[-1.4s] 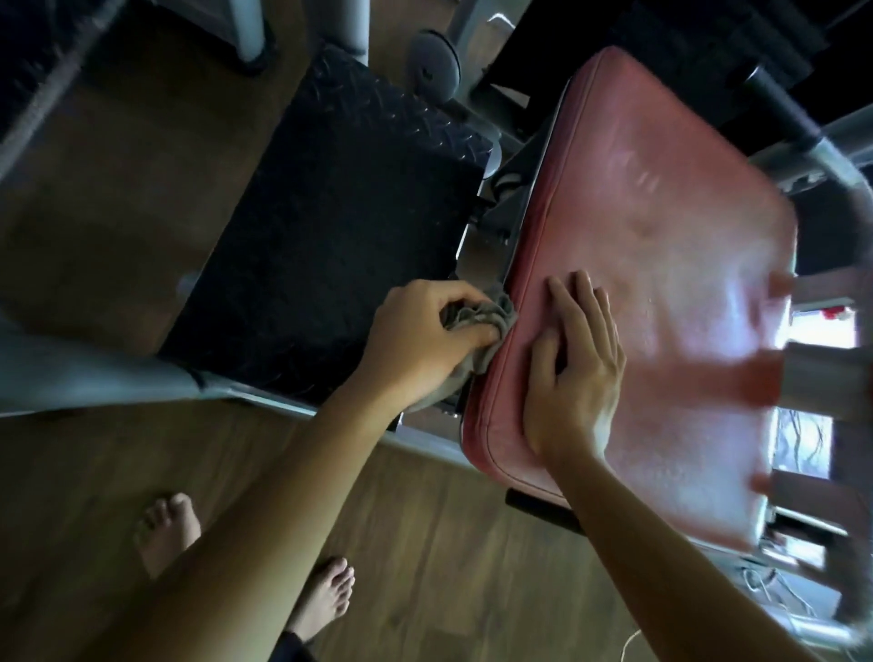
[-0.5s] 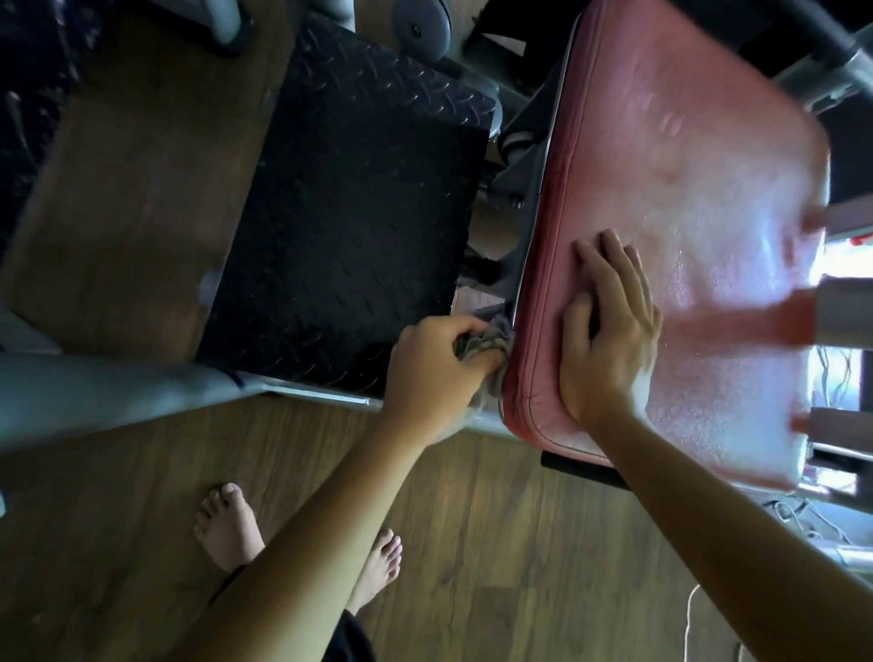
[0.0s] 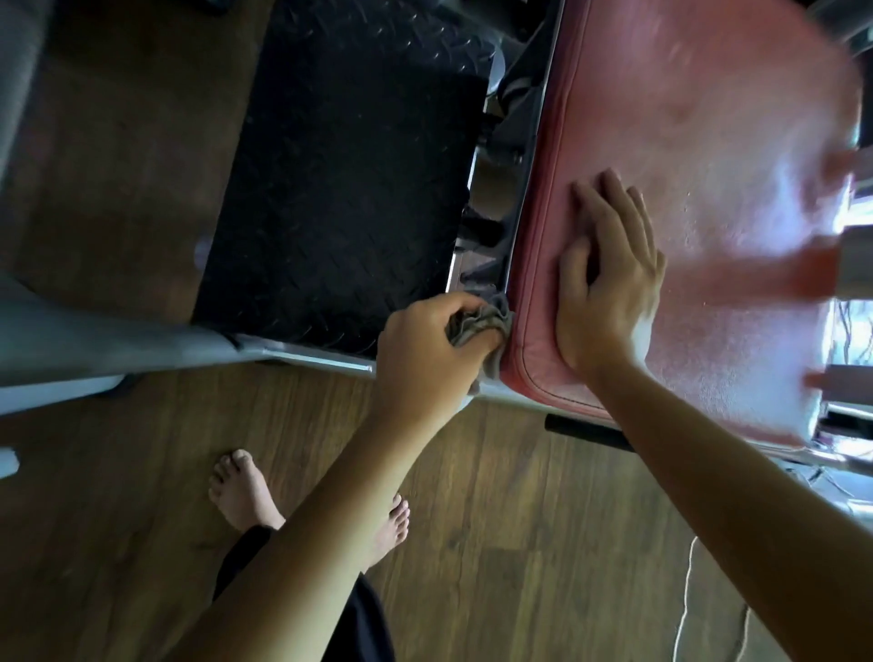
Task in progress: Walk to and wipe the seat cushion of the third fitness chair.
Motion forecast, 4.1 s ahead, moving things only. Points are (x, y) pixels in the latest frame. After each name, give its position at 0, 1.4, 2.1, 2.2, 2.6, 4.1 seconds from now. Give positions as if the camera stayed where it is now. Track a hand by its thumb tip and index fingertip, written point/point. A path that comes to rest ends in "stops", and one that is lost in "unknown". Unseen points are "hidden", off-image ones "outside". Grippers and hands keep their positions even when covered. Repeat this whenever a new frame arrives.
grey cleaning cloth: (480, 330) (486, 299) (669, 232) (692, 291) (669, 286) (564, 472)
left hand: (496, 330)/(496, 316) (499, 291)/(500, 276) (732, 222)/(685, 164) (760, 244)/(714, 193) (607, 223)/(622, 215) (632, 296)/(634, 297)
right hand: (590, 237)/(589, 181) (588, 236)/(588, 181) (758, 258)/(767, 206) (776, 289)/(771, 238) (677, 257)/(708, 214) (578, 451)/(612, 446)

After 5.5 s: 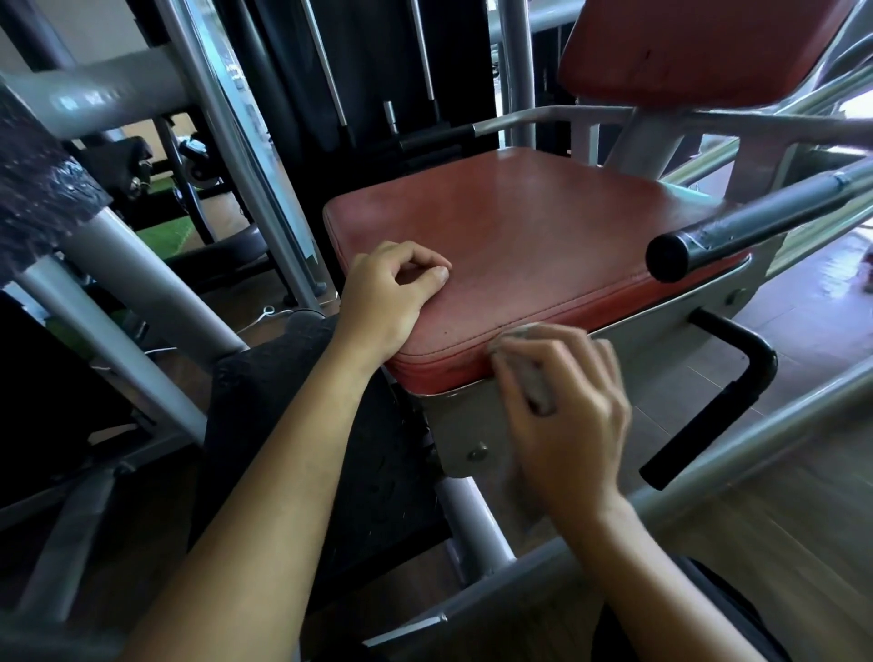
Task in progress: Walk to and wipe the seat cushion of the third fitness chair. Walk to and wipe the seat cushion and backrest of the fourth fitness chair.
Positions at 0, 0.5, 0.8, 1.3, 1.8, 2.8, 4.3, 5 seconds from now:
grey cleaning cloth: (532, 396) (508, 396) (511, 395) (544, 391) (618, 378) (513, 288) hidden hidden
left hand: (442, 267)/(448, 266) (431, 266)/(439, 268) (431, 266)/(439, 269) (428, 264)/(440, 269) (429, 260)/(443, 268) (406, 255)/(415, 261) outside unknown
right hand: (523, 341)/(528, 339) (473, 338)/(475, 331) (476, 346)/(478, 339) (522, 346)/(524, 337) (612, 320)/(612, 314) (455, 225)/(459, 233) unknown

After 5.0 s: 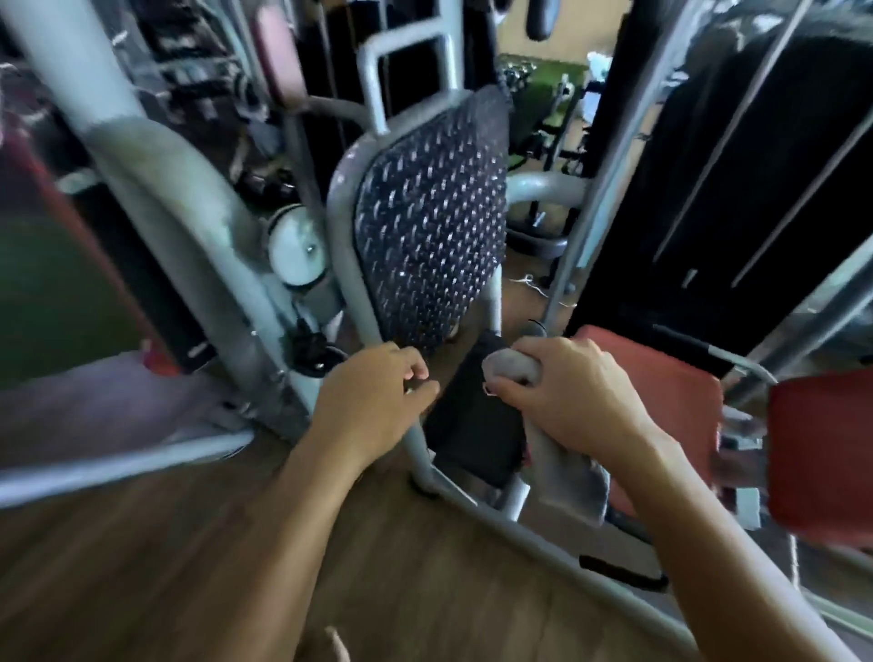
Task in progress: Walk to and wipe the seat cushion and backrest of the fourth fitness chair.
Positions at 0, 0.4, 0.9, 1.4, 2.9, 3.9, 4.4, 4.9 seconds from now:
grey cleaning cloth: (546, 434) (249, 557) outside outside outside outside (40, 281) (148, 308)
left hand: (428, 379)/(417, 380) (34, 612)/(23, 615) outside outside outside outside (46, 235)/(57, 237) (155, 282)/(163, 282)
right hand: (484, 380)/(505, 380) (130, 553)/(181, 527) outside outside outside outside (57, 258)/(67, 255) (154, 299)/(160, 294)

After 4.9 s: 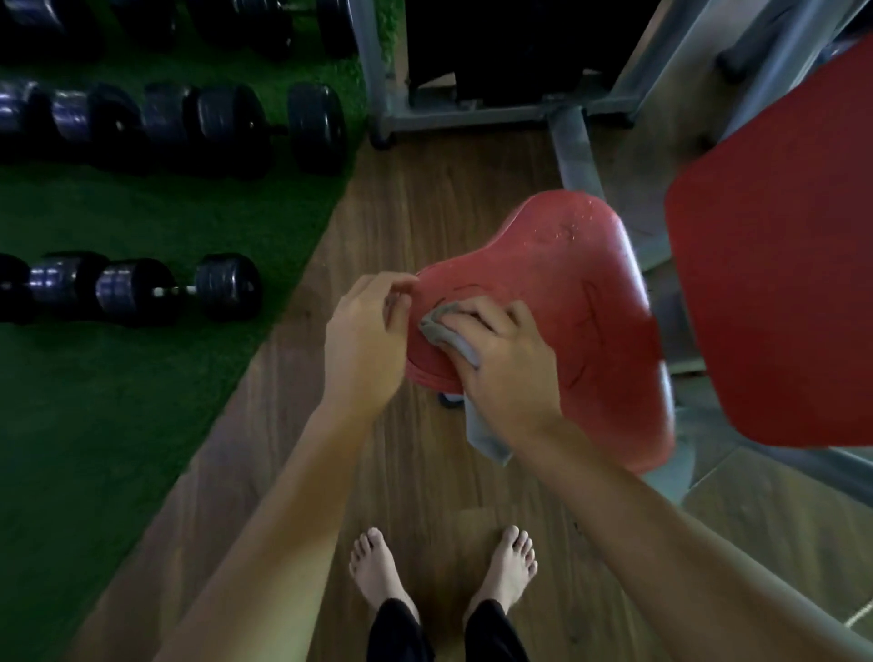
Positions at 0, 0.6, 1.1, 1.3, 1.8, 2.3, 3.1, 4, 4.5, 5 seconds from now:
grey cleaning cloth: (467, 371) (449, 357) (476, 382) (503, 329) (495, 309) (526, 333) (576, 332) (588, 370) (579, 421) (633, 366)
left hand: (401, 299)/(415, 284) (377, 286)/(399, 273) (400, 297)/(413, 280) (411, 302)/(414, 282) (411, 294)/(418, 283) (467, 240)/(472, 244) (468, 243)/(474, 251) (463, 239)/(462, 254) (464, 238)/(462, 252) (475, 243)/(467, 251)
right hand: (449, 340)/(445, 320) (443, 307)/(440, 285) (470, 358)/(473, 326) (495, 281)/(498, 256) (495, 248)/(505, 236) (513, 279)/(508, 263) (557, 273)/(555, 261) (561, 351)/(554, 330) (569, 389)/(557, 370) (618, 318)/(612, 304)

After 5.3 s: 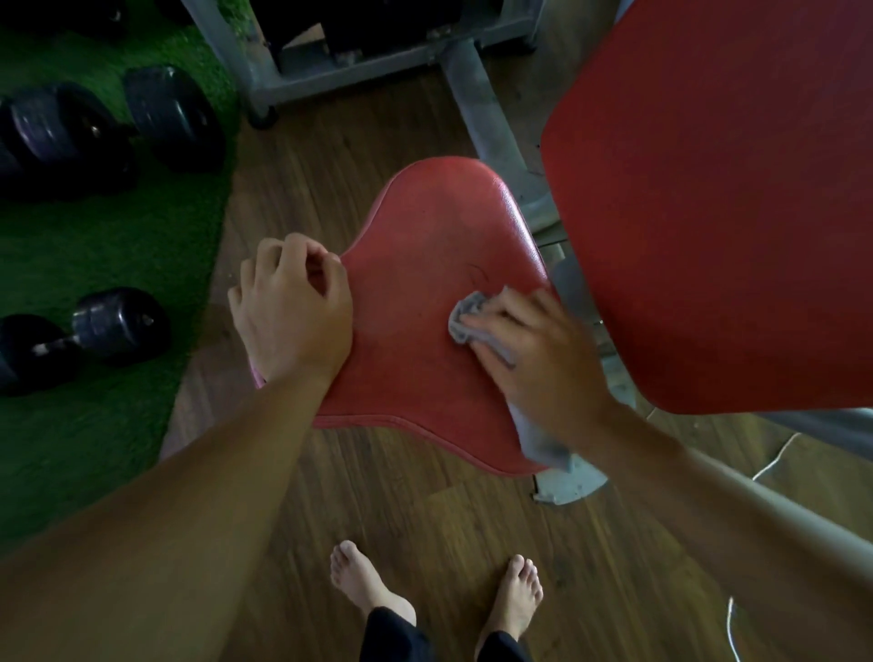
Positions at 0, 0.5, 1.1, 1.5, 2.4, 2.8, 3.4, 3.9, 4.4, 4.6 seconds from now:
grey cleaning cloth: (502, 366) (499, 304) (547, 433) (545, 434) (519, 365) (523, 359) (491, 263) (476, 288) (456, 213) (479, 250)
left hand: (328, 256)/(324, 263) (333, 256)/(325, 263) (386, 304)/(379, 268) (381, 293)/(374, 267) (377, 291)/(369, 267) (377, 291)/(368, 266) (382, 293)/(371, 265) (377, 287)/(364, 263) (373, 287)/(364, 265) (371, 283)/(363, 263)
right hand: (481, 319)/(471, 300) (489, 254)/(478, 227) (554, 385)/(584, 338) (557, 372)/(576, 349) (529, 302)/(551, 272) (547, 285)/(548, 271) (509, 177)/(512, 196) (440, 268)/(431, 233) (432, 148)/(431, 129) (451, 215)/(445, 179)

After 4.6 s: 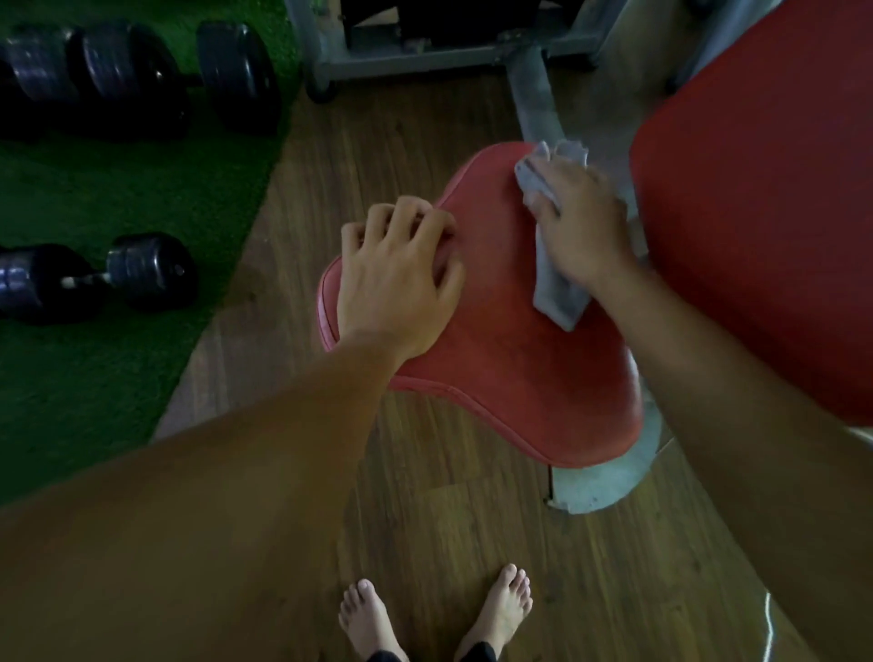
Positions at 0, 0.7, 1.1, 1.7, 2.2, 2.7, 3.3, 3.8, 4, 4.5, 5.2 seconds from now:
grey cleaning cloth: (554, 239) (558, 377) (549, 421) (412, 425) (393, 420) (474, 466) (502, 477) (516, 486) (537, 494) (576, 499) (572, 497)
left hand: (453, 251)/(444, 232) (457, 264)/(456, 253) (461, 280)/(465, 267) (404, 296)/(418, 293) (386, 292)/(405, 291) (390, 308)/(402, 300) (419, 318)/(427, 303) (438, 340)/(447, 329) (513, 378)/(529, 364) (531, 381)/(548, 364) (530, 377)/(547, 363)
right hand: (534, 199)/(531, 163) (537, 335)/(533, 306) (524, 390)/(518, 358) (394, 411)/(409, 395) (396, 408)/(405, 399) (477, 441)/(483, 444) (510, 452)/(517, 457) (532, 469)/(534, 471) (542, 470)/(547, 477) (599, 472)/(603, 482) (581, 472)/(582, 484)

